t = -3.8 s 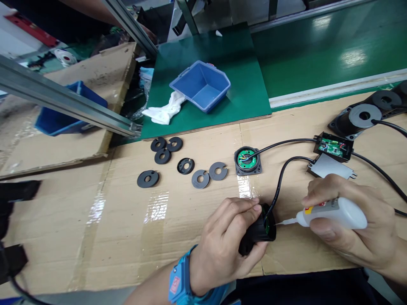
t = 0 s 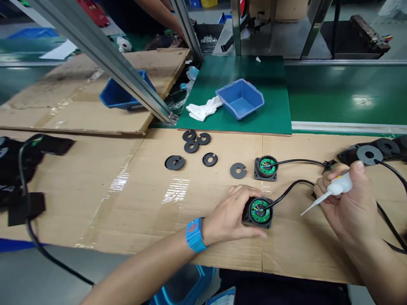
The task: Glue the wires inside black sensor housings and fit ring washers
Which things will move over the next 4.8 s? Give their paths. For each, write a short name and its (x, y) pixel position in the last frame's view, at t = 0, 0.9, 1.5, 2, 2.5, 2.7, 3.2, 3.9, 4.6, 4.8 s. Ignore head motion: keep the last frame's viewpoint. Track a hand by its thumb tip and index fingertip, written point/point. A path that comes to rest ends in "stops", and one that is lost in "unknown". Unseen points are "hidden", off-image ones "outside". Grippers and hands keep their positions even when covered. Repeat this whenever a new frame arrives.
white glue bottle: (339, 186) (304, 203) (306, 204) (334, 162) (331, 163) (330, 163) (321, 169) (321, 171) (326, 166) (318, 171)
black sensor housing with cable: (258, 212) (265, 221) (265, 223) (265, 229) stops
black sensor housing with cable: (266, 168) (266, 168) (266, 168) (266, 168) (265, 182) (265, 182) (266, 186) (265, 190) (271, 187) (273, 189)
left hand: (267, 240)/(260, 196) (269, 254)/(272, 208) (270, 252)/(272, 208) (272, 191)/(254, 162) (267, 190)/(268, 169) (265, 191)/(269, 167) (267, 193)/(269, 181) (268, 198)/(263, 178) (279, 201)/(262, 177) (280, 203)/(263, 179)
right hand: (357, 161)/(333, 179) (286, 202)/(288, 200) (291, 203)/(290, 197) (350, 139)/(329, 162) unknown

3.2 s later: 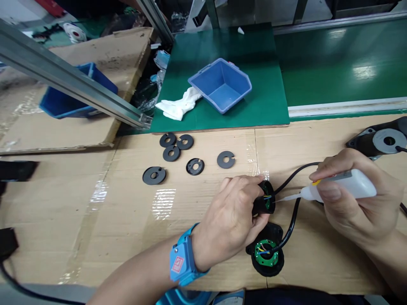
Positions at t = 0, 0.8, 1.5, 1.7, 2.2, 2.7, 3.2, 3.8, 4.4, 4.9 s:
white glue bottle: (342, 186) (343, 193) (348, 182) (334, 188) (336, 186) (335, 182) (346, 131) (276, 96) (274, 102) (274, 102)
black sensor housing with cable: (263, 199) (262, 203) (270, 197) (273, 200) (274, 201) (273, 201) (265, 190) stops
black slotted ring washer: (226, 159) (226, 159) (226, 159) (226, 159) (226, 159) (226, 159) (223, 159) (218, 160) (253, 262) (244, 268)
left hand: (265, 207)/(265, 196) (268, 212)/(258, 192) (280, 216)/(256, 188) (283, 220)/(259, 191) (282, 221)/(260, 193) (282, 222)/(259, 192) (252, 193)/(242, 168) (223, 169)/(219, 171) (282, 276)/(250, 274) outside/(248, 277)
right hand: (312, 179)/(313, 184) (312, 190)/(317, 183) (324, 179)/(318, 178) (306, 188)/(309, 184) (309, 189)/(312, 182) (315, 179)/(312, 183) (355, 117)/(334, 125) (269, 108)/(284, 91) (288, 246)/(308, 263) (296, 236)/(299, 245)

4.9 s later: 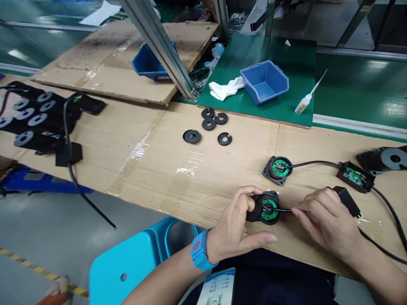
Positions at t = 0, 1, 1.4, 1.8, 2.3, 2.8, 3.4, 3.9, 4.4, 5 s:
black slotted ring washer: (254, 208) (275, 202) (276, 195) (274, 203) (275, 209) (272, 206) (275, 208) (273, 211) (271, 209) (269, 209)
left hand: (272, 238)/(254, 218) (276, 223)/(281, 197) (273, 216)/(283, 206) (269, 228)/(279, 214) (271, 232)/(267, 220) (269, 233)/(261, 224) (279, 206)/(283, 195) (268, 205)/(275, 203) (265, 207)/(269, 198) (260, 214)/(268, 216)
right hand: (295, 207)/(297, 212) (302, 215)/(306, 217) (280, 216)/(281, 204) (280, 215)/(284, 209) (273, 220)/(279, 209) (273, 221)/(277, 210) (274, 218)/(279, 209) (268, 219)/(276, 206) (271, 217)/(281, 207) (276, 213)/(280, 206)

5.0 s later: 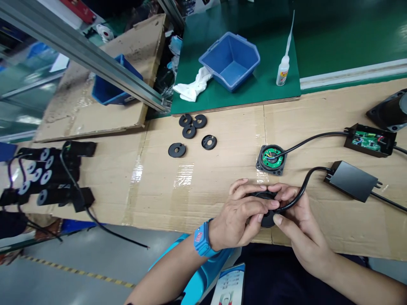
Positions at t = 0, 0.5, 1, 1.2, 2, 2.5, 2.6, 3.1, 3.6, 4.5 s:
black sensor housing with cable: (264, 208) (270, 213) (273, 202) (276, 200) (272, 203) (268, 203) (267, 202) (269, 203) (269, 203) (266, 200)
black sensor housing with cable: (272, 159) (272, 159) (272, 159) (274, 159) (261, 168) (260, 167) (260, 167) (262, 169) (263, 168) (260, 167)
black slotted ring washer: (265, 211) (272, 215) (273, 203) (276, 202) (274, 207) (271, 207) (269, 206) (271, 207) (272, 207) (268, 205)
black slotted ring washer: (209, 142) (209, 142) (209, 142) (209, 142) (209, 142) (209, 142) (210, 143) (217, 146) (213, 149) (257, 161)
left hand: (261, 214)/(269, 215) (272, 232)/(269, 224) (268, 211)/(265, 189) (268, 171)/(271, 153) (268, 185)/(264, 169) (250, 173)/(245, 154) (224, 150)/(219, 138) (214, 137)/(222, 131) (218, 157)/(220, 136) (268, 182)/(263, 147)
right hand: (277, 211)/(280, 203) (277, 213)/(278, 202) (285, 201)/(286, 181) (287, 206)/(297, 195) (280, 214)/(284, 172) (277, 210)/(282, 170) (277, 211)/(282, 169) (278, 209)/(284, 171) (279, 207)/(284, 171) (268, 211)/(281, 174)

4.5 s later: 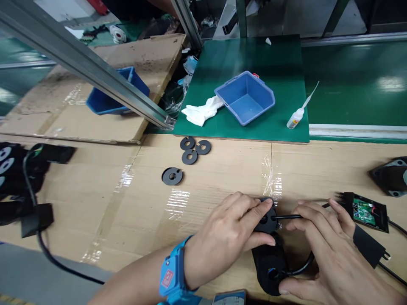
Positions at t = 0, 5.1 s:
left hand: (276, 248)/(273, 202) (258, 211)/(275, 208)

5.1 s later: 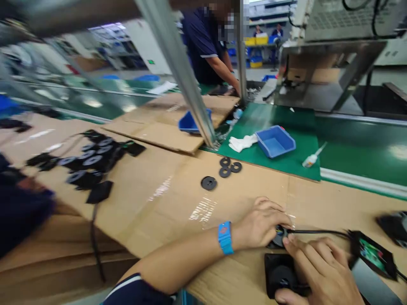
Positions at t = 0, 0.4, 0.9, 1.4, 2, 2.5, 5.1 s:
black sensor housing with cable: hidden (285, 271) (288, 268) (293, 278) (282, 281) (280, 276) (322, 230)
black sensor housing with cable: (277, 236) (281, 233) (282, 232) (282, 233) (280, 235) (287, 235) (343, 219)
black slotted ring washer: hidden (288, 280) (290, 274) hidden hidden hidden (321, 228)
black slotted ring washer: (278, 236) (281, 233) (282, 232) (281, 233) (278, 235) (285, 235) (344, 216)
left hand: (275, 228)/(291, 228) (291, 225)/(291, 218) (290, 226)/(292, 217) outside outside/(293, 302) outside/(292, 298) (318, 247)/(330, 208)

